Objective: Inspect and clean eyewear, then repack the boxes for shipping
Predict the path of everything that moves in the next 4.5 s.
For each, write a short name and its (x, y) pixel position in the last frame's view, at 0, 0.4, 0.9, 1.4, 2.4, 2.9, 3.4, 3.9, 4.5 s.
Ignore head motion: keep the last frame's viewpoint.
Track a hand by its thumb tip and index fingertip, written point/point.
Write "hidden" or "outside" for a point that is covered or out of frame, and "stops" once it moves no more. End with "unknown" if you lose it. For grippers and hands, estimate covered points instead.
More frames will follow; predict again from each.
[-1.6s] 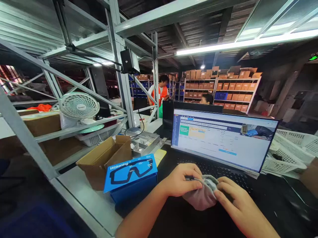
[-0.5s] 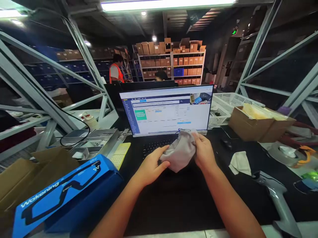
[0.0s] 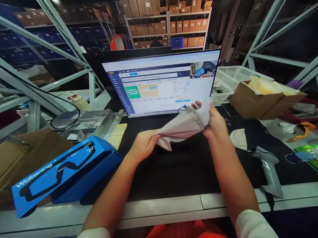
grey fabric pouch: (178, 128) (173, 142) (183, 142) (183, 142) (183, 142) (183, 142) (183, 142) (183, 142) hidden
white protective sleeve: hidden (225, 111) (202, 120) (171, 118) (172, 121) (171, 144) (175, 146) (172, 149) (172, 149)
clear safety glasses: hidden hidden hidden hidden hidden (219, 100) (200, 104) (184, 120) (164, 130)
left hand: (159, 134)/(164, 131) (162, 146)/(164, 148) (182, 157)/(178, 157) (166, 138)/(161, 127) (160, 134)/(156, 119) (151, 152)/(162, 138) (175, 154)/(169, 158) (168, 139)/(158, 117) (159, 129)/(160, 127)
right hand: (209, 98)/(202, 102) (243, 95)/(242, 100) (227, 96)/(218, 103) (200, 106)/(191, 105) (198, 120)/(195, 124) (245, 101)/(241, 103) (225, 103)/(221, 103) (205, 117)/(202, 116) (173, 130)/(171, 127)

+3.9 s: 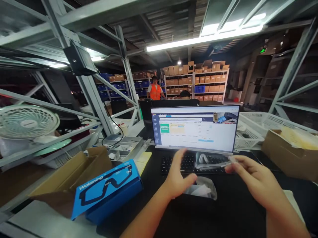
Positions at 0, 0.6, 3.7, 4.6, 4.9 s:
clear safety glasses: (210, 162) (191, 167) (194, 173) (190, 171) (189, 170)
light grey cleaning cloth: (293, 204) (293, 204) (233, 159) (191, 183) (198, 180)
left hand: (195, 177)/(187, 154) (187, 166)/(187, 164) (185, 173)/(189, 159) (190, 178)/(196, 162) (180, 169)/(184, 161)
right hand: (231, 163)/(228, 161) (200, 169)/(197, 166) (232, 141)/(234, 147) (193, 181)/(195, 192) (196, 178)/(198, 194)

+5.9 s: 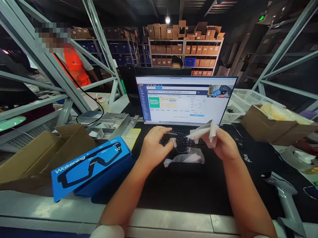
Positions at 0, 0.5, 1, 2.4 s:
clear safety glasses: (183, 141) (169, 139) (177, 135) (183, 144)
light grey cleaning cloth: (205, 132) (182, 139) (192, 134) (193, 138)
left hand: (170, 137)/(173, 130) (170, 139)/(173, 131) (167, 134)/(168, 127) (178, 142)/(173, 130)
right hand: (215, 128)/(207, 132) (178, 151)/(173, 139) (183, 144)/(187, 128) (200, 136)/(183, 130)

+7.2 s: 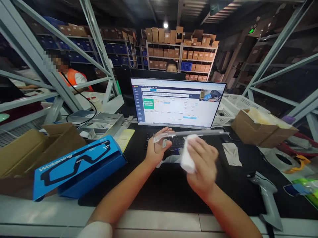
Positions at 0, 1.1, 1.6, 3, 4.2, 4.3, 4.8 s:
clear safety glasses: (178, 141) (173, 144) (183, 156) (180, 146) (165, 135) (164, 134) (178, 143)
white tissue wipe: (189, 154) hidden (184, 147) (178, 147) (170, 133) (170, 134) (179, 141)
small blue spray bottle: (296, 189) (296, 189) (296, 189) (296, 189) (296, 189) (308, 184) outside
left hand: (171, 143)/(170, 130) (162, 144)/(162, 131) (181, 160)/(189, 148) (176, 143)/(179, 142) (173, 136)/(170, 131) (173, 137)/(170, 131) (182, 147)/(179, 139)

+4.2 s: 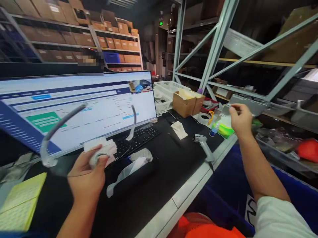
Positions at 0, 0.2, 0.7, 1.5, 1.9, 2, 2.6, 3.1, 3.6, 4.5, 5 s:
clear safety glasses: (92, 157) (90, 156) (117, 155) (146, 161) (142, 157) (137, 158) (129, 164) (119, 163) (127, 157) (124, 150) (126, 148)
white tissue wipe: (101, 149) (101, 151) (117, 153) (137, 160) (131, 156) (128, 156) (129, 160) (129, 163) (134, 150) (162, 119) (164, 120)
small blue spray bottle: (215, 130) (216, 128) (220, 127) (217, 132) (216, 135) (220, 129) (213, 137) stops
left hand: (106, 152)/(101, 146) (106, 153)/(101, 146) (122, 159)/(119, 150) (150, 165)/(142, 159) (143, 161)/(134, 156) (141, 160)/(132, 155) (132, 168)/(132, 154) (115, 170)/(130, 157) (119, 160)/(127, 153) (120, 154)/(120, 152) (121, 154)/(123, 153)
right hand: (231, 110)/(230, 107) (223, 121)/(225, 117) (213, 126)/(225, 114) (167, 162)/(155, 154) (210, 130)/(214, 122) (216, 125)/(221, 121) (209, 129)/(213, 123) (129, 146)/(134, 157) (134, 141)/(138, 144) (168, 122)/(167, 118) (170, 120)/(170, 117)

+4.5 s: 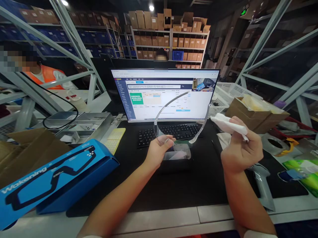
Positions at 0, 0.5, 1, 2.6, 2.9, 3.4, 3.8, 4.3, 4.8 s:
clear safety glasses: (176, 138) (178, 136) (179, 138) (163, 135) (177, 153) (175, 150) (166, 148) (167, 144) (168, 144)
white tissue wipe: (229, 125) (233, 127) (204, 141) (253, 132) (191, 141) (195, 159) (303, 158) (179, 150) (189, 143)
left hand: (174, 140)/(172, 137) (174, 140)/(173, 139) (176, 145)/(173, 138) (161, 138)/(160, 129) (171, 154)/(173, 140) (169, 146)/(174, 141) (167, 149)/(164, 136) (165, 150)/(161, 139) (164, 143)/(160, 133)
right hand: (235, 130)/(237, 126) (240, 130)/(243, 127) (208, 150)/(204, 144) (250, 137)/(244, 126) (198, 143)/(188, 138) (195, 160)/(187, 164) (213, 166)/(207, 149) (179, 160)/(166, 156) (192, 151)/(182, 150)

